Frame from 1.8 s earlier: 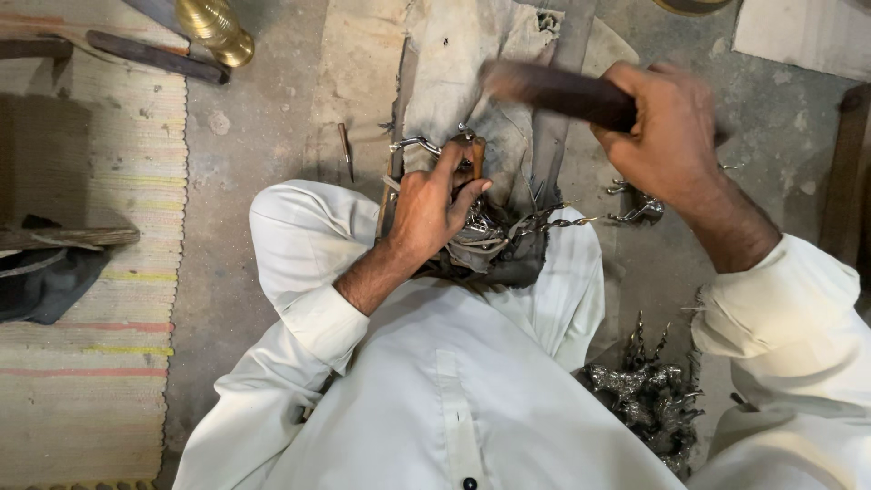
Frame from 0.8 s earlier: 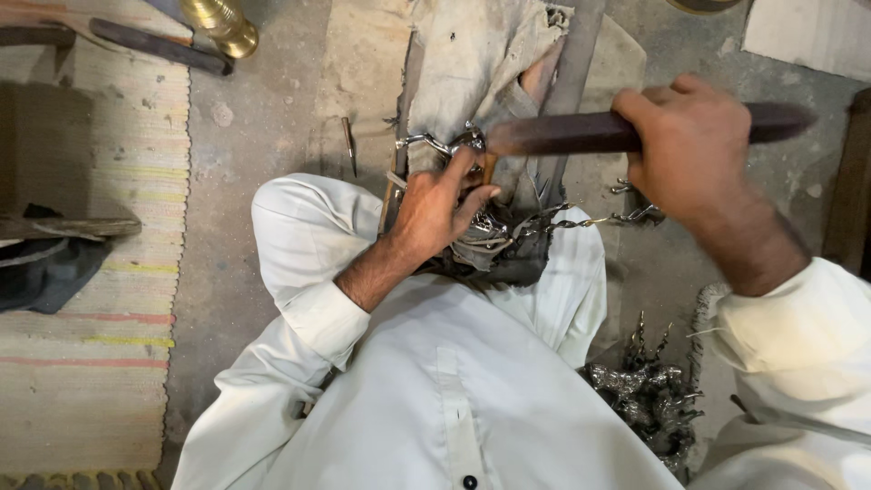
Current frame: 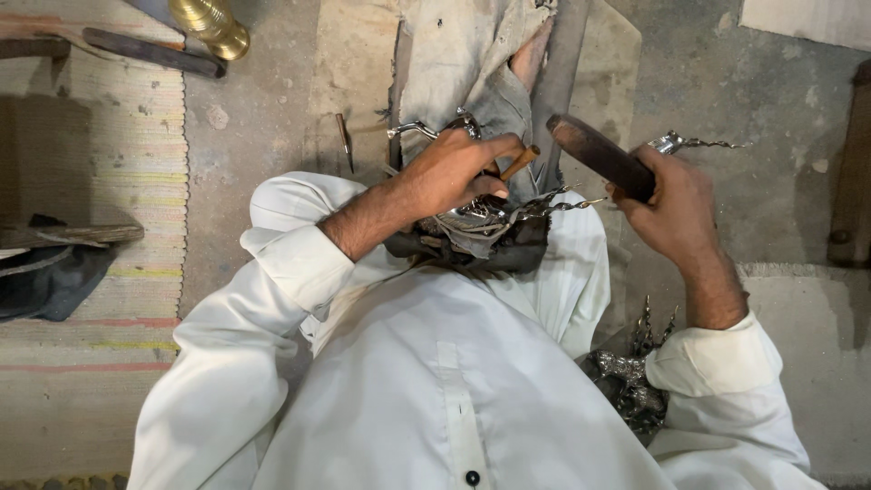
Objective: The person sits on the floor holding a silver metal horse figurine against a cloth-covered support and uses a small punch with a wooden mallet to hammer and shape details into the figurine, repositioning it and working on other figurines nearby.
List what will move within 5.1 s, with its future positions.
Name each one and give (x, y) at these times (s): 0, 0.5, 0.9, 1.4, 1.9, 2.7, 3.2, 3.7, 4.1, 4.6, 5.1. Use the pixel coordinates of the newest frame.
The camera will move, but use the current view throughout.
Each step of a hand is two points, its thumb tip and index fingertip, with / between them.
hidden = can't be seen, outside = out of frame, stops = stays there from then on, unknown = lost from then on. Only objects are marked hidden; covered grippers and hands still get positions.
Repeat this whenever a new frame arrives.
dark wooden mallet stick: (623, 170) (627, 169) (642, 163) (639, 187) (634, 214) (625, 232) (630, 233) (662, 236) (602, 255) (628, 239) (624, 238)
small brown punch: (513, 169) (511, 170) (513, 171) (509, 160) (527, 186) (528, 190) (529, 192) (528, 191) (521, 196) stops
left hand: (511, 191)/(521, 148) (506, 192)/(514, 156) (507, 192)/(515, 156) (510, 181)/(514, 144) (513, 210)/(537, 174) (511, 213)/(540, 174) (513, 215)/(543, 177) (512, 212)/(540, 179) (507, 220)/(531, 186) stops
right hand: (611, 191)/(628, 169) (625, 189)/(628, 166) (627, 189)/(635, 166) (631, 201)/(638, 179) (614, 224)/(631, 212) (624, 250)/(631, 229) (616, 245)/(633, 225) (613, 245)/(631, 227) (574, 263)/(586, 250) (614, 246)/(628, 227) (613, 241)/(628, 221)

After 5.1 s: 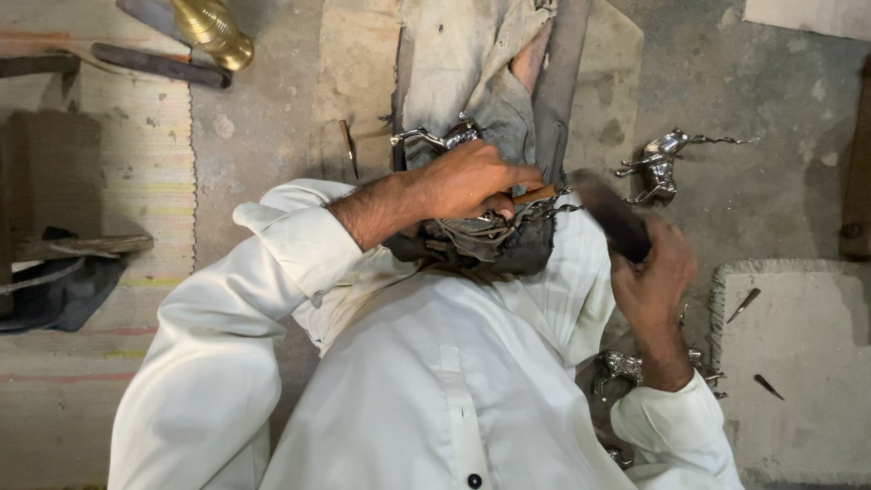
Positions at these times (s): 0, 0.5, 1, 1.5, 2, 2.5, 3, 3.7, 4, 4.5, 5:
dark wooden mallet stick: (630, 237) (659, 235) (607, 263) (618, 283) (622, 284) (606, 279) (625, 285) (575, 292) (590, 294) (591, 293) (609, 295)
small brown punch: (528, 199) (528, 200) (538, 203) (535, 213) (537, 213) (537, 213) (536, 213) (525, 225) stops
left hand: (514, 216)/(534, 185) (513, 217)/(534, 188) (523, 224)/(548, 193) (516, 229)/(550, 205) (516, 226)/(552, 202) (516, 228)/(548, 204) (512, 226)/(547, 204) (505, 235)/(530, 217) (506, 234)/(532, 219) (507, 233)/(537, 216) (506, 235)/(540, 220)
right hand: (619, 241)/(634, 219) (628, 241)/(649, 222) (577, 271)/(588, 259) (589, 275)/(618, 259) (593, 280)/(621, 257) (588, 284)/(614, 268) (600, 280)/(627, 263) (552, 295)/(569, 278) (564, 287)/(595, 272) (577, 294)/(602, 275) (588, 291)/(617, 273)

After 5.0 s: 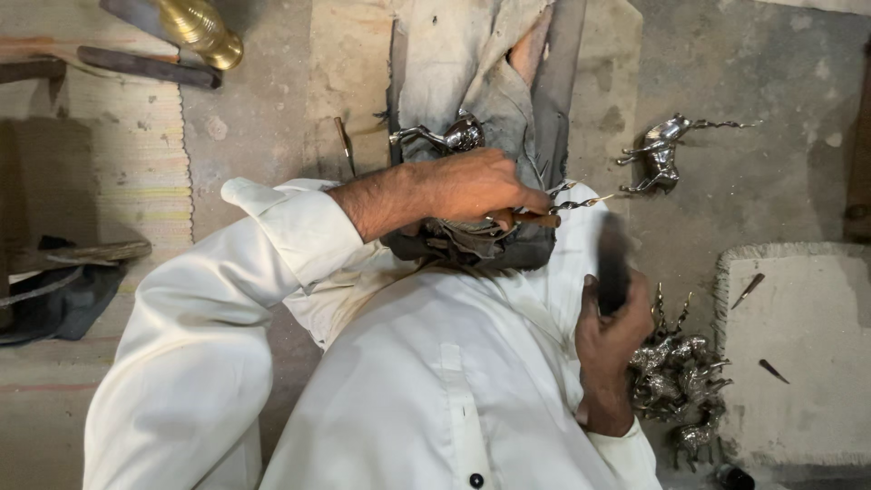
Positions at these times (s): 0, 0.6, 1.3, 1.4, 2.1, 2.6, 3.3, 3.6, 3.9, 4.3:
dark wooden mallet stick: (612, 286) (607, 281) (614, 168) (616, 150) (632, 107) (655, 106) (656, 111) (661, 112) (639, 113) (621, 110)
small brown punch: (531, 219) (513, 175) (467, 196) (470, 194) (475, 194) (475, 195) (471, 192) (478, 193) stops
left hand: (508, 229)/(541, 213) (520, 197)/(537, 164) (487, 203)/(476, 186) (492, 201)/(474, 191) (490, 200)/(481, 183) (496, 203)/(477, 188) (494, 201)/(477, 178) (498, 204)/(481, 184) stops
right hand: (591, 283)/(620, 264) (580, 289)/(601, 270) (608, 180)/(602, 153) (600, 159)/(594, 138) (617, 135)/(600, 104) (629, 134)/(617, 108) (646, 132)/(631, 100) (638, 133)/(622, 105) (634, 135)/(617, 107) (625, 126)/(611, 101)

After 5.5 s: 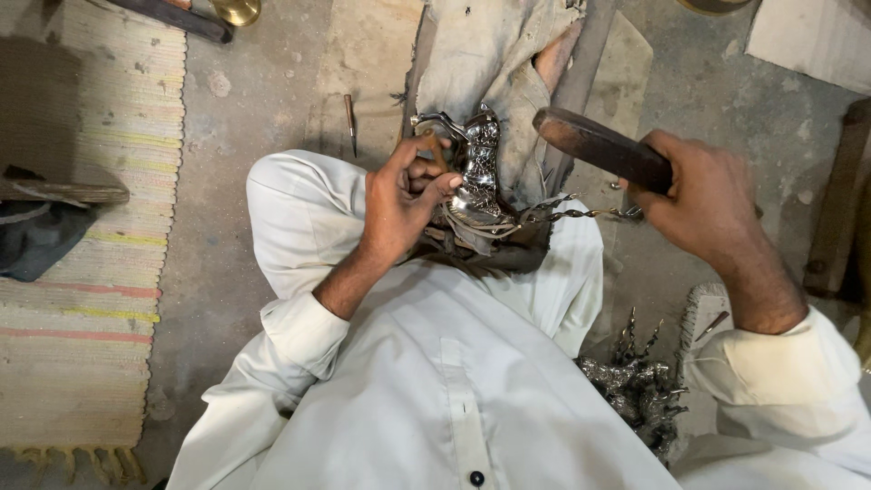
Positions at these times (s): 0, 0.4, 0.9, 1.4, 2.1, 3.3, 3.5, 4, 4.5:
dark wooden mallet stick: (642, 165) (623, 180) (618, 174) (606, 172) (631, 117) (624, 137) (620, 154) (628, 155) (627, 147)
small brown punch: (438, 155) (463, 142) (505, 147) (486, 147) (481, 150) (503, 145) (508, 154) stops
left hand: (456, 178)/(440, 145) (474, 168)/(466, 131) (497, 177)/(506, 135) (491, 172)/(485, 132) (487, 171)/(471, 138) (499, 173)/(500, 138) (506, 181)/(512, 142) stops
right hand: (634, 190)/(642, 168) (608, 205)/(622, 183) (598, 202)/(612, 187) (589, 189)/(606, 172) (609, 125)/(617, 108) (610, 155)/(622, 136) (608, 170)/(621, 153) (620, 163)/(628, 143) (622, 161)/(633, 145)

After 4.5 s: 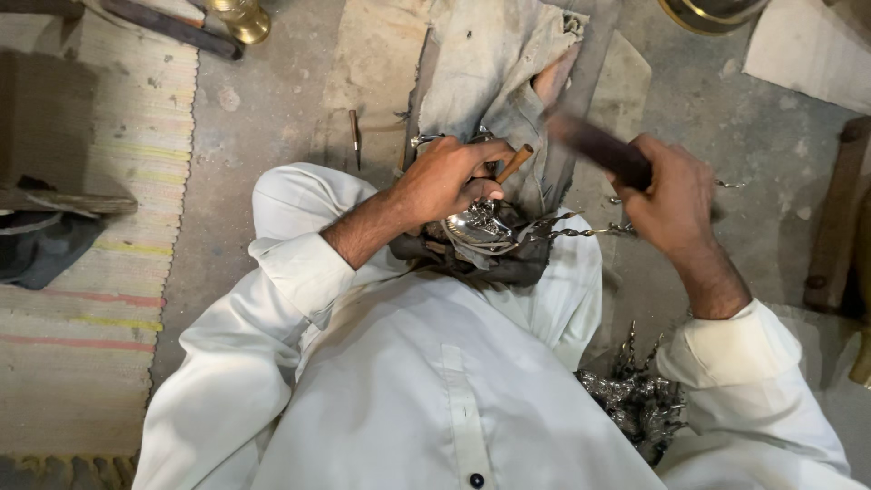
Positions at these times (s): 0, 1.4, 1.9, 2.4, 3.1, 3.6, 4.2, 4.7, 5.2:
dark wooden mallet stick: (626, 163) (645, 189) (617, 200) (640, 188) (669, 189) (636, 252) (623, 273) (597, 270) (623, 275)
small brown punch: (510, 167) (525, 185) (525, 187) (525, 189) (525, 188) (528, 204) (529, 207) stops
left hand: (503, 195)/(512, 157) (509, 205)/(531, 174) (509, 212)/(525, 180) (508, 213)/(528, 181) (509, 210)/(532, 177) (507, 224)/(536, 194) (508, 225)/(535, 200) stops
right hand: (621, 177)/(631, 162) (606, 202)/(620, 193) (606, 205)/(619, 191) (604, 199)/(625, 196) (617, 203)/(632, 190) (600, 262)/(616, 251) (581, 269)/(606, 253) (581, 277)/(603, 261) (582, 279)/(607, 264)

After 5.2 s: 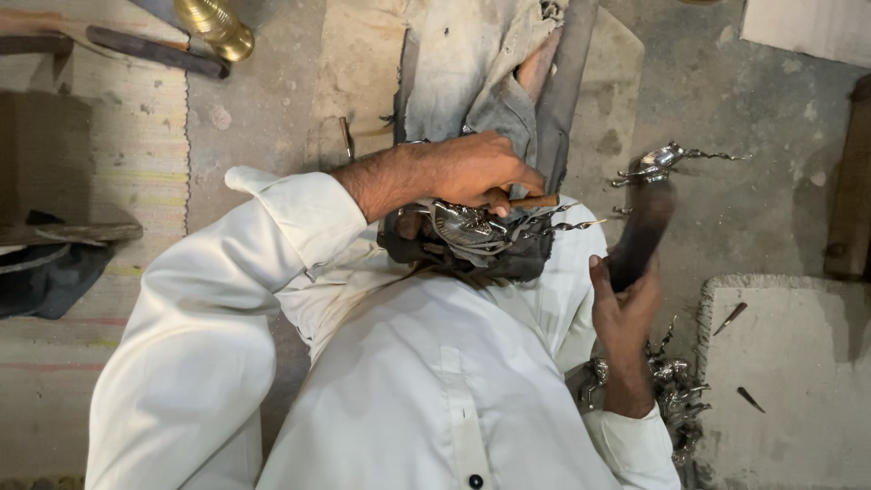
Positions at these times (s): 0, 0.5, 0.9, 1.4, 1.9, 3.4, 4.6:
dark wooden mallet stick: (630, 259) (611, 261) (563, 284) (581, 288) (593, 290) (627, 215) (641, 148)
small brown punch: (528, 203) (531, 189) (527, 212) (528, 214) (527, 215) (469, 191) (474, 190)
left hand: (505, 223)/(537, 195) (512, 215)/(535, 182) (501, 224)/(527, 205) (503, 222)/(531, 206) (501, 224)/(529, 208) (483, 203)/(472, 178) (487, 200)/(471, 188)
right hand: (588, 266)/(613, 249) (584, 272)/(607, 257) (536, 292)/(550, 273) (557, 283)/(583, 267) (563, 286)/(589, 273) (602, 227)/(619, 206) (620, 159)/(618, 136)

